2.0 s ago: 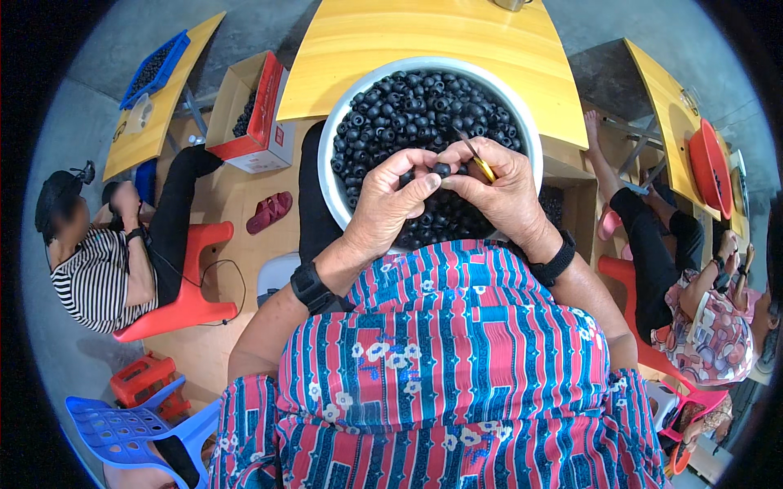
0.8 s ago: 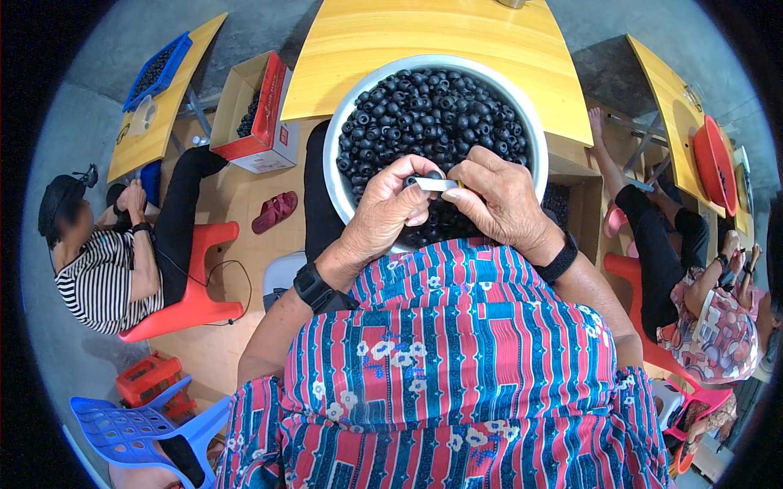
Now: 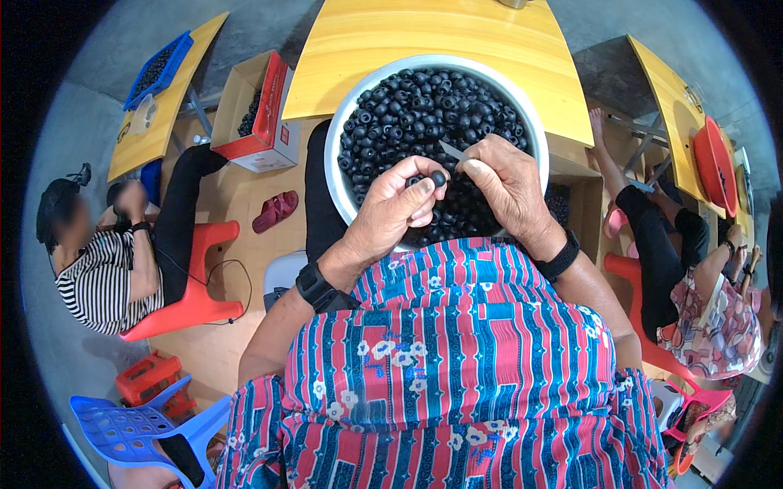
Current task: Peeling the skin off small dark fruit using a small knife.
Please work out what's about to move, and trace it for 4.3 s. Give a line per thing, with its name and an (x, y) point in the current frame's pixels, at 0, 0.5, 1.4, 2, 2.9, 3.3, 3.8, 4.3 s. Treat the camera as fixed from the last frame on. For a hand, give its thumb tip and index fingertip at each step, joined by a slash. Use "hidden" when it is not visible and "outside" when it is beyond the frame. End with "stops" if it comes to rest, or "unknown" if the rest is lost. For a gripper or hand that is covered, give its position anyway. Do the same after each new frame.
small yellow-handled knife: (462, 156) (445, 187) (472, 170) (457, 194) (434, 217) (446, 186) (470, 172) (474, 171)
small dark fruit: (437, 178) (432, 179) (429, 176) (435, 178) (376, 173) (380, 175) hidden hidden
left hand: (431, 179)/(441, 179) (427, 176)/(439, 180) (420, 171)/(439, 176) (429, 176)/(443, 174) (362, 143)/(381, 149) (369, 146)/(386, 154) (444, 178)/(445, 168) (435, 172)/(452, 173)
right hand: (462, 167)/(468, 165) (445, 197)/(461, 188) (450, 179)/(453, 158) (452, 190)/(437, 168) (445, 221)/(437, 206) (450, 203)/(445, 186) (453, 185)/(450, 164) (450, 188)/(448, 162)

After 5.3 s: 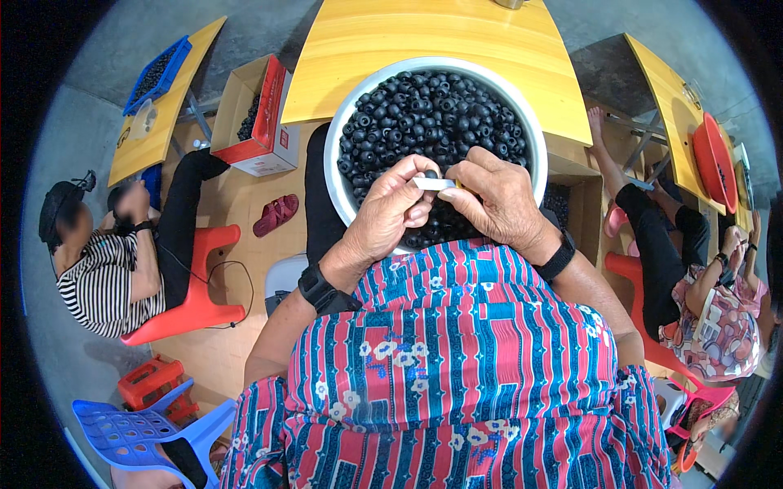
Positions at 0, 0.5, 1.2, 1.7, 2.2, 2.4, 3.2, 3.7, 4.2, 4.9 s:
small yellow-handled knife: (445, 185) (447, 162) (453, 186) (463, 181) (433, 219) (429, 225) (443, 172) (433, 232) (427, 210) (446, 168)
small dark fruit: (431, 175) (427, 179) (426, 174) (397, 169) (367, 163) (374, 168) hidden hidden hidden hidden
left hand: (422, 176)/(436, 177) (417, 171)/(432, 176) (421, 174)/(435, 172) (392, 157)/(413, 156) (352, 142)/(372, 155) (360, 147)/(379, 158) (373, 150)/(392, 161) (353, 147)/(375, 158) (359, 149)/(380, 156) (375, 151)/(391, 162)
right hand: (445, 195)/(458, 183) (448, 171)/(464, 169) (449, 193)/(431, 164) (457, 184)/(446, 169) (450, 219)/(425, 209) (442, 225)/(417, 214) (456, 176)/(459, 171) (447, 244)/(420, 224) (446, 211)/(450, 204) (448, 184)/(447, 171)

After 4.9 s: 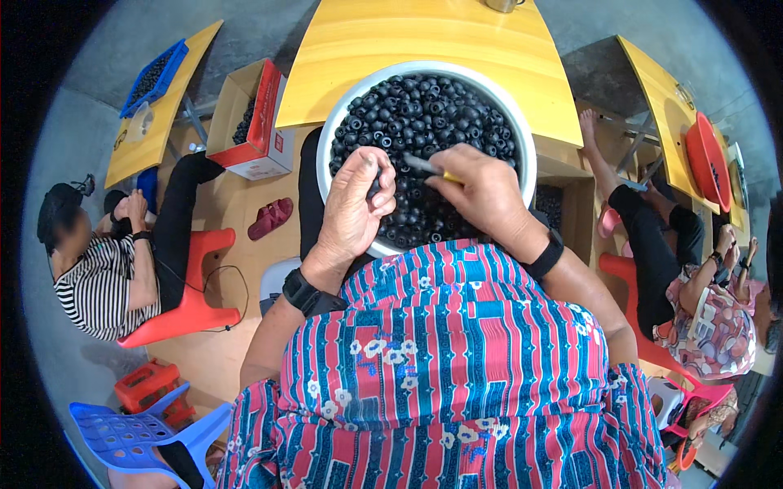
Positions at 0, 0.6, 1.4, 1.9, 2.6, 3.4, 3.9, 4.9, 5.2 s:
small yellow-handled knife: (437, 171) (471, 158) (461, 174) (435, 189) (437, 184) (455, 161) (449, 194) (448, 191) (445, 190)
small dark fruit: hidden (441, 175) (434, 180) (414, 173) (419, 176) (421, 182) (427, 176) stops
left hand: (367, 154)/(382, 166) (427, 180)/(435, 171) (423, 174)/(435, 178) (400, 168)/(419, 171) (404, 180)/(423, 176) (410, 181)/(425, 181) (413, 180)/(431, 168) (411, 175)/(431, 174) (414, 178)/(432, 176)
right hand: (439, 187)/(438, 174) (441, 181)/(443, 170) (433, 193)/(433, 168) (435, 197)/(445, 185) (431, 199)/(445, 178) (443, 179)/(442, 162) (444, 191)/(428, 163) (438, 207)/(455, 179) (437, 202)/(454, 180)

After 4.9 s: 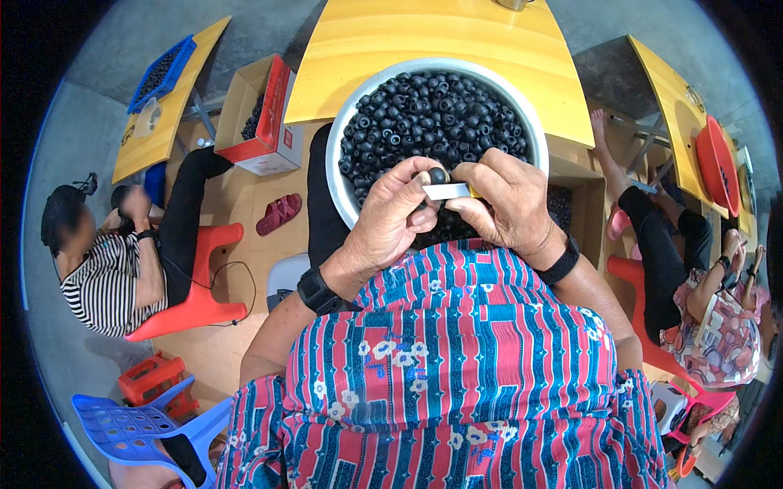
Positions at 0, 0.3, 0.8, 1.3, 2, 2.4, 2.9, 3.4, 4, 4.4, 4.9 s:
small yellow-handled knife: (458, 191) (454, 189) (452, 188) (470, 175) (458, 206) (484, 187) (617, 258) (686, 250) (552, 194) (496, 194) (495, 184)
small dark fruit: (437, 176) (439, 178) (435, 180) (433, 176) (439, 171) (425, 156) (604, 171) hidden hidden hidden hidden
left hand: (420, 173)/(441, 173) (424, 177)/(441, 175) (419, 185)/(437, 182) (418, 173)/(433, 171) (424, 173)/(441, 171) (411, 155)/(428, 152) (603, 163)/(597, 174) (609, 173)/(601, 176) (406, 222)/(423, 204) (417, 232)/(432, 216) (417, 188)/(427, 171)
right hand: (447, 206)/(466, 179) (446, 201)/(465, 179) (446, 200)/(458, 181) (447, 193)/(444, 163) (463, 187)/(448, 170) (478, 191)/(483, 182) (598, 233)/(605, 230) (679, 230)/(673, 225) (529, 196)/(528, 195) (481, 204)/(489, 203) (483, 197)/(486, 192)

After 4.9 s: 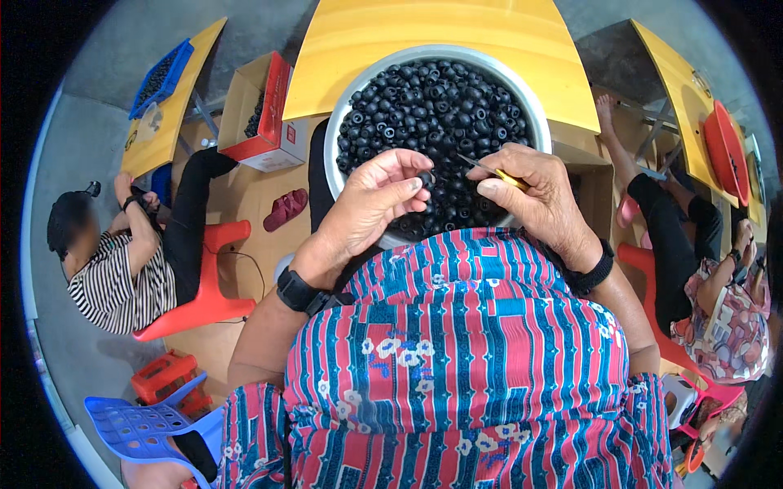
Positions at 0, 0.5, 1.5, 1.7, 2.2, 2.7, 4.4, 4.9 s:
small yellow-handled knife: (494, 172) (474, 165) (478, 167) (459, 188) (455, 193) (458, 192) (453, 199) (463, 187)
left hand: (415, 179)/(426, 162) (423, 175)/(429, 153) (424, 173)/(442, 174) (420, 170)/(442, 181) (425, 176)/(442, 184) (424, 174)/(444, 184) (415, 165)/(436, 166) (417, 165)/(442, 172)
right hand: (482, 185)/(486, 180) (471, 179)/(473, 174) (469, 187)/(468, 164) (455, 202)/(465, 186) (454, 208)/(469, 193) (454, 208)/(469, 191) (465, 189)/(428, 159) (454, 205)/(468, 177)

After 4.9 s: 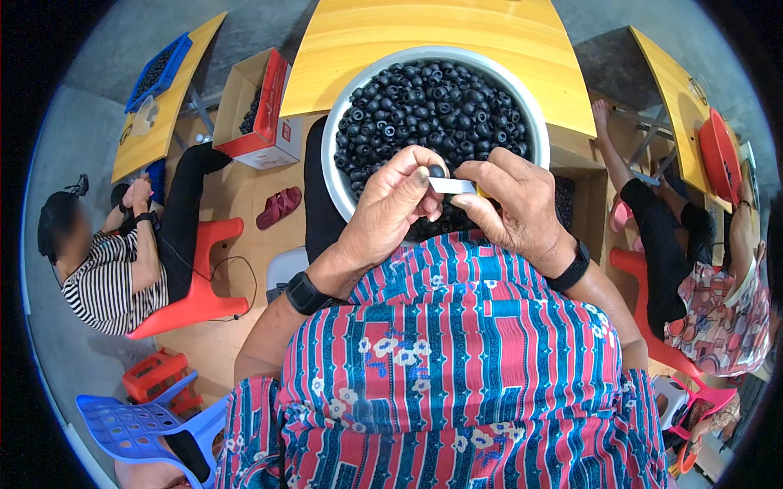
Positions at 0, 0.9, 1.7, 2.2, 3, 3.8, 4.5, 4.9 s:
small yellow-handled knife: (464, 187) (490, 133) (483, 143) (494, 171) (477, 177) (467, 183) (489, 158) (473, 181)
left hand: (419, 164)/(443, 171) (390, 169)/(408, 176) (403, 208)/(414, 193) (436, 192)/(436, 183) (430, 161)/(448, 173) (434, 168)/(447, 174) (435, 171)/(448, 174) (434, 176)/(451, 164)
right hand: (454, 205)/(468, 178) (492, 152)/(493, 151) (485, 158)/(487, 157) (466, 191)/(463, 161) (474, 191)/(478, 174) (461, 199)/(472, 179) (476, 170)/(481, 156) (460, 189)/(450, 156)

